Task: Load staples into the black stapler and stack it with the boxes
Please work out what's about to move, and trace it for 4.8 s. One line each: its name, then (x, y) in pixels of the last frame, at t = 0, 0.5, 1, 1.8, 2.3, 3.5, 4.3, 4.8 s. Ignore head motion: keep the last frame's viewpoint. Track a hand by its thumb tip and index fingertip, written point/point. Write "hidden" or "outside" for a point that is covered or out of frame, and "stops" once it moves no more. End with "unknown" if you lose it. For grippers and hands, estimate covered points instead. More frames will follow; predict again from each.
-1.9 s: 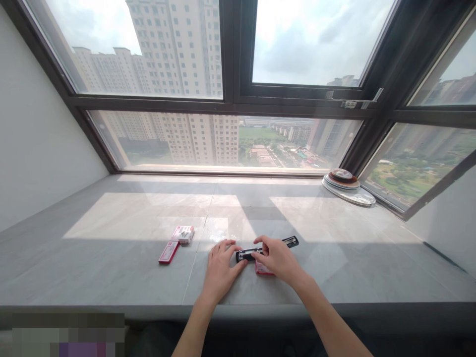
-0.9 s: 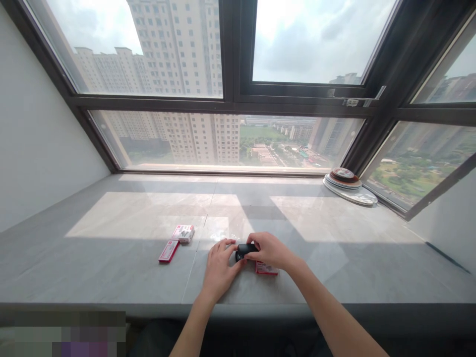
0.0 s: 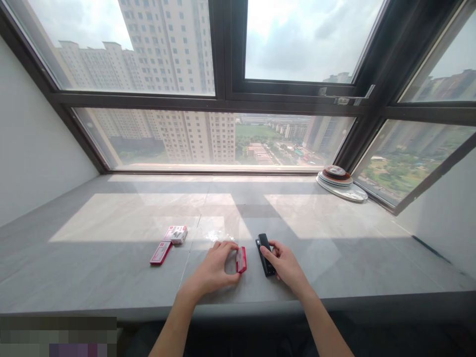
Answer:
black stapler: (266, 254) (259, 254) (257, 255) (261, 256) (261, 256) (260, 253) (256, 254) (303, 234)
red and white staple box: (241, 260) (250, 262) (250, 269) (250, 269) (250, 269) hidden hidden hidden
red and white staple box: (161, 252) (161, 252) (162, 257) (236, 260) (251, 264) (253, 273) (247, 273) (300, 250)
red and white staple box: (170, 233) (170, 233) (170, 233) (170, 233) (170, 233) (251, 259) (246, 259) (297, 239)
small white patterned box: (179, 234) (179, 234) (179, 234) (179, 234) (179, 234) (179, 234) (244, 241) (289, 226)
left hand: (234, 273)/(240, 253) (248, 274)/(254, 252) (170, 259)/(158, 246) (238, 276)/(235, 255) (237, 259)/(238, 238) (257, 277)/(253, 245) (243, 239)/(242, 240) (292, 224)/(284, 226)
right hand: (266, 247)/(265, 247) (259, 247)/(261, 247) (258, 248)/(260, 248) (259, 249)/(261, 248) (259, 249)/(260, 249) (262, 249)/(262, 246) (250, 278)/(250, 253) (301, 255)/(299, 245)

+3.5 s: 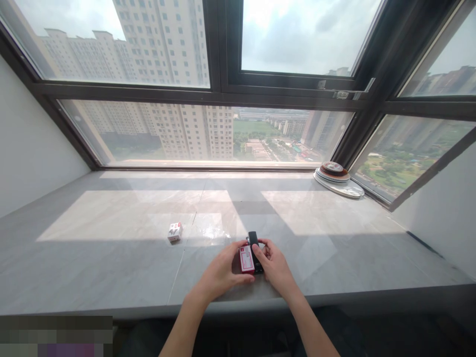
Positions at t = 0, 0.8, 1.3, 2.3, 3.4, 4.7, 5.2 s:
black stapler: (255, 252) (252, 253) (300, 232) (308, 232) stops
red and white staple box: (248, 272) (242, 272) (296, 248) (302, 245) stops
red and white staple box: (246, 258) (241, 258) (294, 237) (180, 238) stops
small white patterned box: (175, 232) (240, 240) (286, 224) (214, 227) stops
left hand: (252, 276)/(248, 244) (238, 237)/(238, 238) (289, 221)/(281, 223) (219, 264)/(221, 244) (230, 256)/(228, 237) (238, 268)/(229, 239) (234, 262)/(229, 240)
right hand: (257, 247)/(258, 244) (245, 277)/(245, 252) (297, 252)/(295, 243) (253, 256)/(254, 236) (251, 261)/(255, 240) (246, 267)/(257, 240) (312, 225)/(309, 226)

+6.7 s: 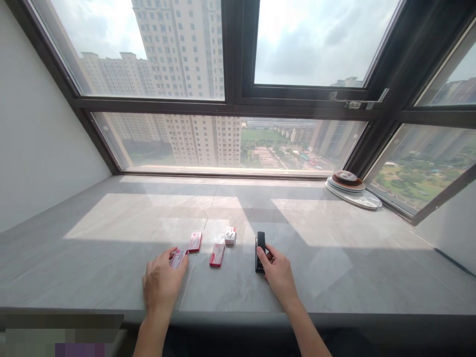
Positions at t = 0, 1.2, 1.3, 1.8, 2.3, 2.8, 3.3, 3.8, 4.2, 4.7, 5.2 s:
black stapler: (260, 252) (251, 246) (255, 251) (266, 252) (266, 252) (266, 252) (266, 252) (265, 254) (249, 258) (246, 255) (254, 252)
red and white staple box: (217, 255) (217, 255) (217, 255) (248, 274) (247, 273) (241, 275) (255, 275) (255, 273) (254, 274) (252, 274) (204, 264)
left hand: (186, 253)/(177, 246) (247, 284)/(248, 258) (245, 283)/(247, 261) (244, 283)/(244, 270) (241, 282)/(244, 268) (240, 282)/(243, 260) (237, 277)/(235, 272) (245, 271)/(246, 265) (245, 271)/(243, 266) (256, 283)/(248, 272) (208, 265)/(202, 267)
right hand: (261, 249)/(260, 249) (248, 245)/(251, 243) (267, 236)/(263, 237) (259, 266)/(263, 279) (251, 256)/(250, 256) (239, 261)/(237, 265) (266, 267)/(267, 273) (279, 256)/(283, 257) (260, 249)/(266, 244) (252, 257)/(253, 251) (258, 252)/(262, 250)

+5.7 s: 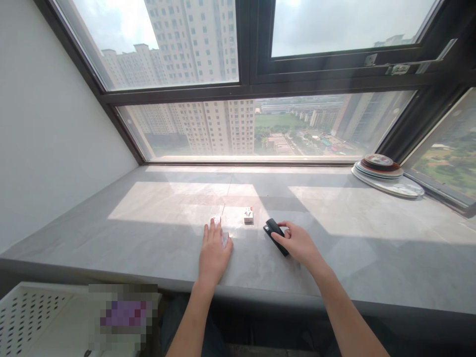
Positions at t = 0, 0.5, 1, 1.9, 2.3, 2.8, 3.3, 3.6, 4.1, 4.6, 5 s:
black stapler: (277, 236) (255, 227) (213, 231) (250, 235) (247, 240) (227, 233) (212, 231) stops
red and white staple box: (225, 238) hidden hidden (197, 239) (197, 239) (199, 239) stops
red and white staple box: (216, 220) (237, 215) (197, 221) (189, 223) (189, 223) (197, 219) stops
small white patterned box: (248, 216) (246, 216) (205, 221) (197, 223) (197, 223) (206, 223) stops
left hand: (229, 239)/(223, 222) (248, 231)/(249, 218) (206, 235)/(206, 225) (240, 259)/(243, 241) (236, 259)/(240, 244) (204, 230)/(207, 218) (197, 228)/(199, 215) (251, 242)/(255, 226) (266, 249)/(266, 230) stops
right hand: (275, 233)/(277, 230) (252, 226)/(251, 222) (211, 235)/(214, 228) (244, 233)/(245, 225) (245, 243)/(240, 230) (224, 229)/(225, 230) (227, 227)/(228, 221) (276, 242)/(275, 227) unknown

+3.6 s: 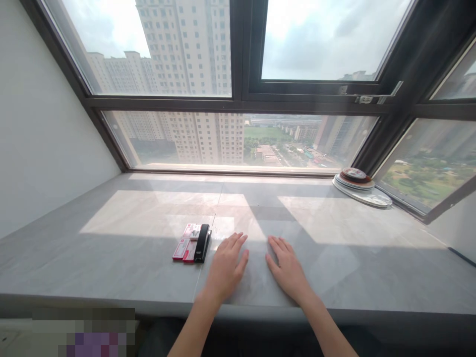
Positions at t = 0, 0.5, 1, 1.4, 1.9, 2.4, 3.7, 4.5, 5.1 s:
black stapler: (202, 243) (202, 243) (202, 243) (202, 243) (202, 243) (202, 243) (202, 243) (253, 244) (267, 242)
left hand: (245, 254)/(248, 238) (259, 261)/(259, 241) (259, 261)/(259, 242) (258, 262)/(259, 243) (258, 263)/(258, 245) (256, 265)/(256, 248) (257, 273)/(254, 251) (249, 271)/(253, 270) (246, 262)/(245, 245)

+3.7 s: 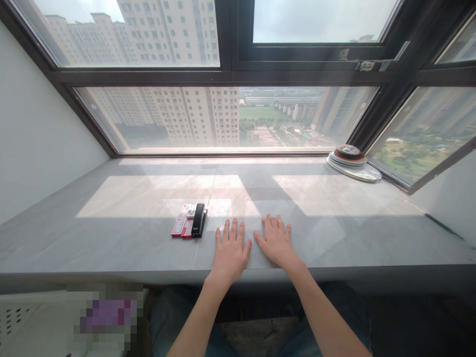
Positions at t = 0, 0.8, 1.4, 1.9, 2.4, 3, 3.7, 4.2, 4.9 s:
black stapler: (199, 220) (246, 218) (259, 216) (259, 216) (259, 216) (259, 216) (259, 216) (261, 220) (261, 221)
red and white staple box: (187, 228) (187, 228) (187, 228) (216, 238) (261, 235) (252, 237) (261, 241) (255, 240) (255, 240)
left hand: (249, 242)/(247, 224) (241, 241)/(246, 240) (239, 233)/(238, 219) (215, 243)/(216, 232) (249, 242)/(249, 227) (247, 242)/(248, 222) (244, 230)/(245, 228) (241, 233)/(239, 227) (240, 234)/(238, 227)
right hand: (257, 231)/(261, 219) (244, 219)/(239, 210) (289, 205)/(278, 201) (276, 236)/(274, 232) (271, 230)/(275, 239) (258, 229)/(258, 232) (265, 244)/(263, 236) (247, 225)/(246, 224) (245, 226)/(243, 225)

